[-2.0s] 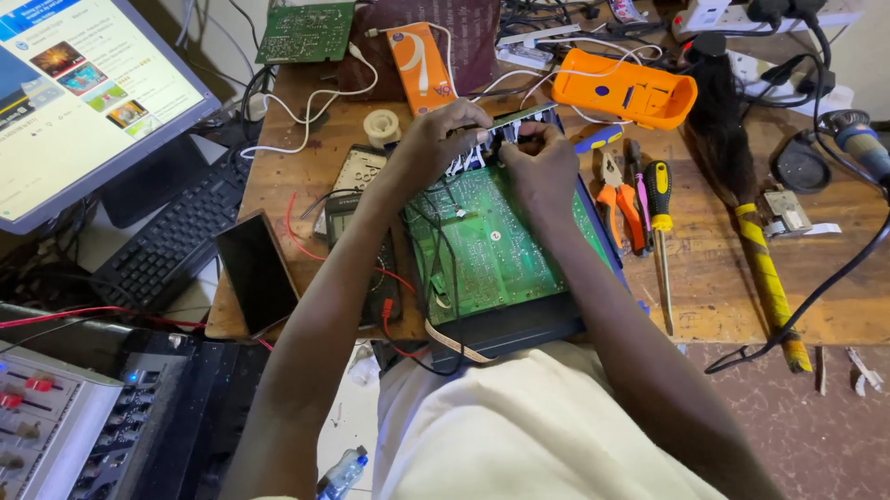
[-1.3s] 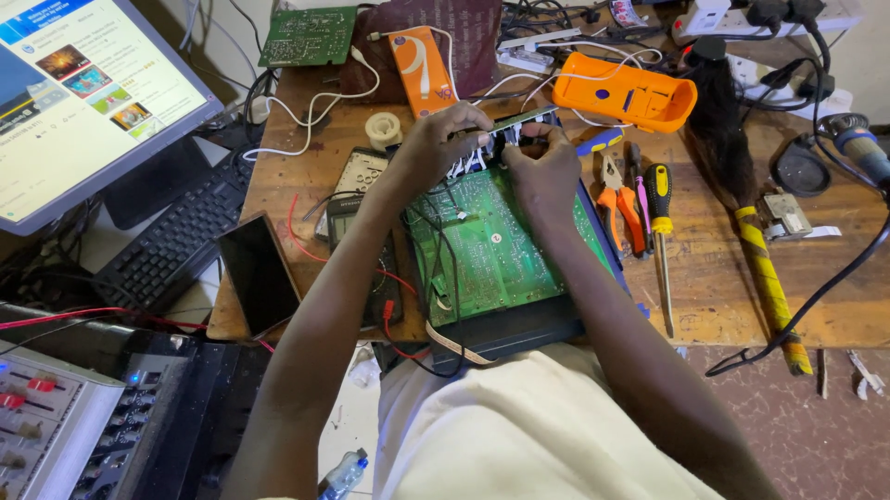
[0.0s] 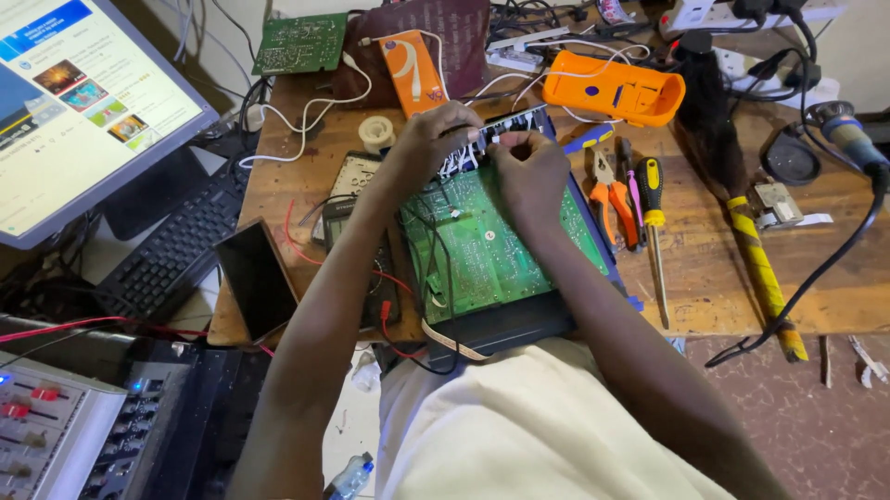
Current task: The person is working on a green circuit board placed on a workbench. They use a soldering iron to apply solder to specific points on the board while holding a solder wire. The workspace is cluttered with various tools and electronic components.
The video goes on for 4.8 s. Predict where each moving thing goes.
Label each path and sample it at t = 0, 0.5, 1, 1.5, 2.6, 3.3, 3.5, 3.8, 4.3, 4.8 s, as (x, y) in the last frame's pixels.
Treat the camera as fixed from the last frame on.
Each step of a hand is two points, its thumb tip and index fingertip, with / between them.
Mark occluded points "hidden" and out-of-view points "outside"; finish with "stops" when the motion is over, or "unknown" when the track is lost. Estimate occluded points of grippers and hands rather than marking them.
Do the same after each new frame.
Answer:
right hand: (490, 151)/(495, 148) (485, 149)/(487, 148) (485, 145)/(489, 145) (487, 149)/(493, 145) (488, 149)/(495, 142) (483, 144)/(492, 140) (482, 141)/(490, 137) (487, 134)/(490, 144) (499, 157)/(506, 155) (502, 166)/(505, 161)

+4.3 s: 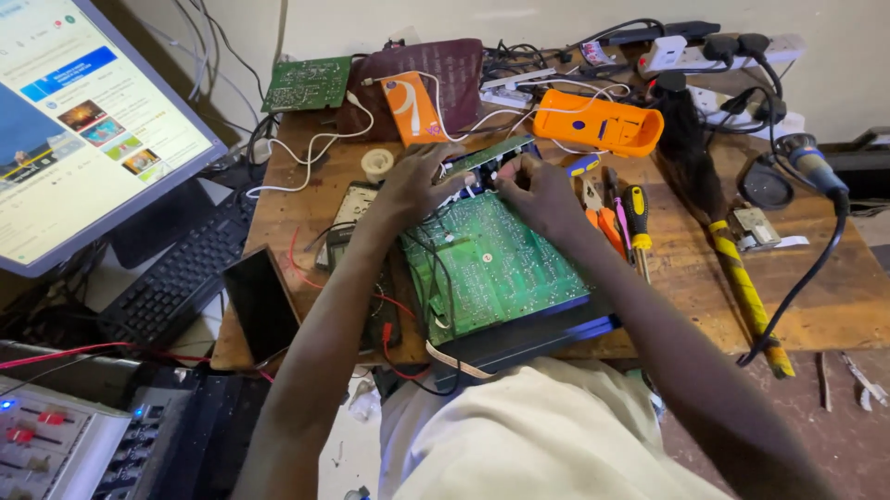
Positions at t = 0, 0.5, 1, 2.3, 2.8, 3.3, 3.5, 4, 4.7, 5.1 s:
large green circuit board in black chassis: (495, 269) (493, 271) (487, 276) (498, 303) stops
narrow green circuit board: (489, 153) (483, 156) (481, 164) (489, 191) (495, 191) stops
thin wire with white connector: (494, 175) (491, 185) (495, 182) (491, 198) (490, 200) (489, 202) (488, 199) (488, 204) stops
left hand: (468, 181)/(465, 154) (464, 173)/(464, 155) (467, 177)/(462, 175) (474, 200)/(467, 213) (476, 199)/(471, 208) (473, 195)/(478, 190) (471, 195)/(478, 193) (478, 209)/(486, 184) (493, 207)/(493, 198) (483, 207)/(483, 186)
right hand: (491, 188)/(498, 186) (494, 196)/(498, 192) (519, 170)/(512, 175) (494, 210)/(496, 205) (498, 207)/(523, 196) (482, 210)/(493, 206) (485, 204)/(493, 202) (487, 207)/(513, 200) (490, 227)/(492, 226) (494, 212)/(498, 220)

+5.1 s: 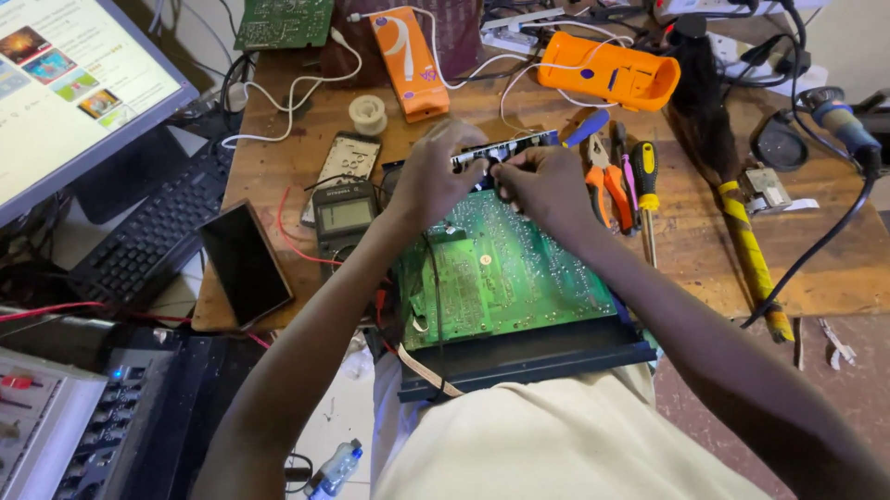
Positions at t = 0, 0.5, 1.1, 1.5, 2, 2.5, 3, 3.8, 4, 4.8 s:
large green circuit board in black chassis: (499, 271) (499, 271) (499, 271) (499, 271) (499, 271) (499, 271) (499, 271) (504, 259) (503, 256) (499, 238)
narrow green circuit board: (505, 144) (507, 143) (510, 144) (510, 144) (510, 143) (510, 143) (511, 143) (505, 129) (502, 126) (500, 115)
thin wire with white connector: (492, 165) (497, 163) (500, 163) (501, 160) (499, 161) (502, 161) (501, 162) (496, 156) (492, 148) (498, 139)
left hand: (485, 164)/(485, 140) (492, 160)/(488, 151) (492, 158)/(486, 157) (490, 157)/(488, 155) (491, 158)/(489, 149) (498, 159)/(494, 148) (492, 162)/(490, 155) (489, 166)/(495, 131) (483, 161)/(491, 131) (474, 149)/(483, 137)
right hand: (497, 170)/(501, 179) (498, 168)/(499, 175) (504, 171)/(500, 177) (501, 164)/(503, 172) (499, 165)/(501, 173) (503, 164)/(502, 174) (506, 166)/(504, 174) (510, 152)/(503, 158) (508, 151)/(502, 158) (501, 149)/(504, 150)

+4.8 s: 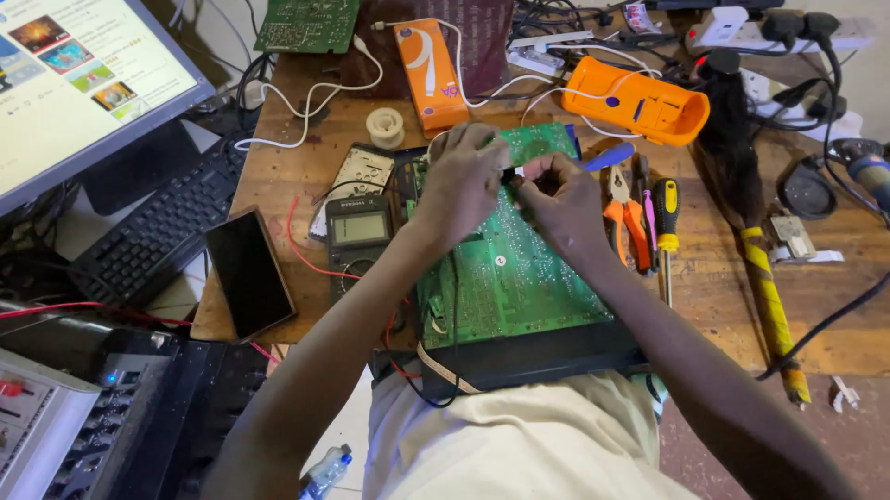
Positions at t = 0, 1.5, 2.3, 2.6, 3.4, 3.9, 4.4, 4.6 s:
thin wire with white connector: (519, 172) (517, 196) (519, 200) (518, 198) (519, 195) (520, 186) stops
left hand: (492, 176)/(502, 165) (495, 173)/(497, 122) (496, 172)/(503, 121) (497, 172)/(502, 123) (493, 169)/(491, 126) (510, 192)/(509, 178) (509, 181)/(505, 189) (511, 186)/(503, 189)
right hand: (521, 183)/(524, 183) (528, 200)/(521, 190) (531, 202)/(521, 193) (530, 201)/(521, 191) (528, 202)/(522, 193) (532, 191)/(526, 189) (525, 192)/(522, 190) (523, 192)/(519, 190)

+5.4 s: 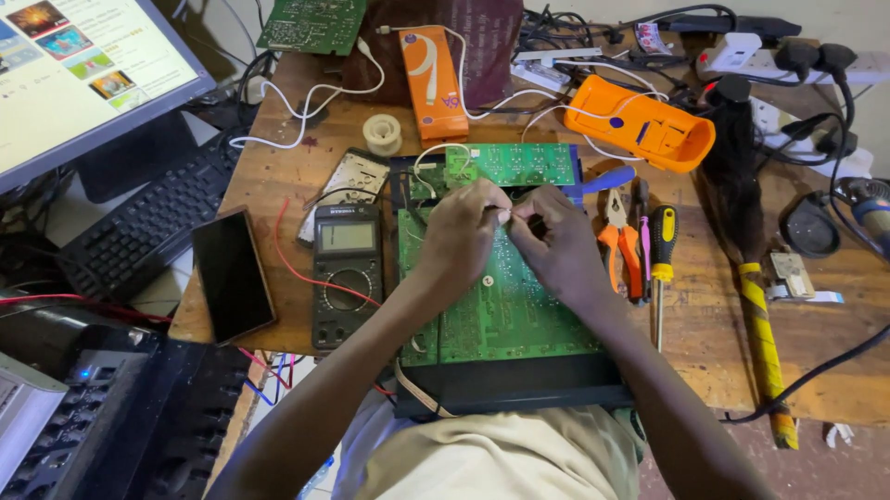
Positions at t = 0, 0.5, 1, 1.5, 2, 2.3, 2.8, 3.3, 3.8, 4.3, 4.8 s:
thin wire with white connector: (505, 212) (510, 204) (513, 201) (515, 202) (520, 203) (517, 201) (515, 199) (513, 199) (517, 195) (521, 190) (522, 201)
left hand: (505, 215)/(507, 213) (496, 201)/(511, 198) (502, 203)/(510, 196) (509, 206)/(506, 199) (515, 204)/(515, 199) (511, 199)/(514, 196) (506, 189)/(510, 192) (506, 196)/(501, 205) (517, 203)/(521, 189) (509, 194)/(522, 188) (520, 211)/(521, 200)
right hand: (514, 219)/(515, 223) (521, 214)/(516, 217) (521, 211)/(516, 218) (527, 207)/(517, 209) (525, 201)/(519, 202) (522, 202)/(519, 200) (524, 203)/(518, 205) (521, 206)/(517, 211) (529, 204)/(520, 203) (593, 194)/(589, 194) (582, 251)/(628, 257)

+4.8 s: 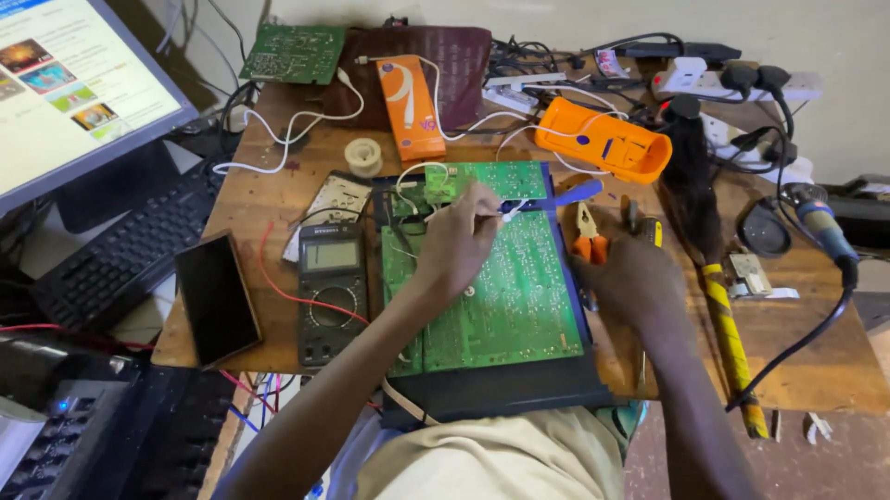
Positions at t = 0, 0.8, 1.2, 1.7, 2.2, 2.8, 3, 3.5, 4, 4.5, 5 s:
orange-handled pliers: (591, 243) (586, 196) (556, 219) (522, 219) (523, 217) (526, 218) (530, 218) (604, 201) (585, 221) (590, 227) (590, 227)
thin wire with white connector: (498, 214) (480, 198) (489, 205) (487, 197) (484, 195) (487, 194) (488, 193) (490, 205) (493, 203) (491, 207) (487, 208)
left hand: (496, 223)/(497, 213) (470, 203)/(453, 194) (480, 216)/(463, 205) (493, 210)/(473, 188) (494, 212)/(474, 182) (496, 215)/(471, 177) (497, 214)/(475, 176) (487, 211)/(473, 180) (484, 208)/(495, 203) (482, 210)/(482, 208) (476, 216)/(475, 214)
right hand: (556, 258)/(600, 262) (564, 222)/(564, 196) (543, 249)/(546, 227) (552, 262)/(524, 197) (548, 246)/(535, 197) (554, 253)/(538, 215) (551, 254)/(546, 220) (594, 218)/(617, 205) (558, 216)/(585, 191) (500, 207)/(493, 215) (491, 214)/(491, 219)

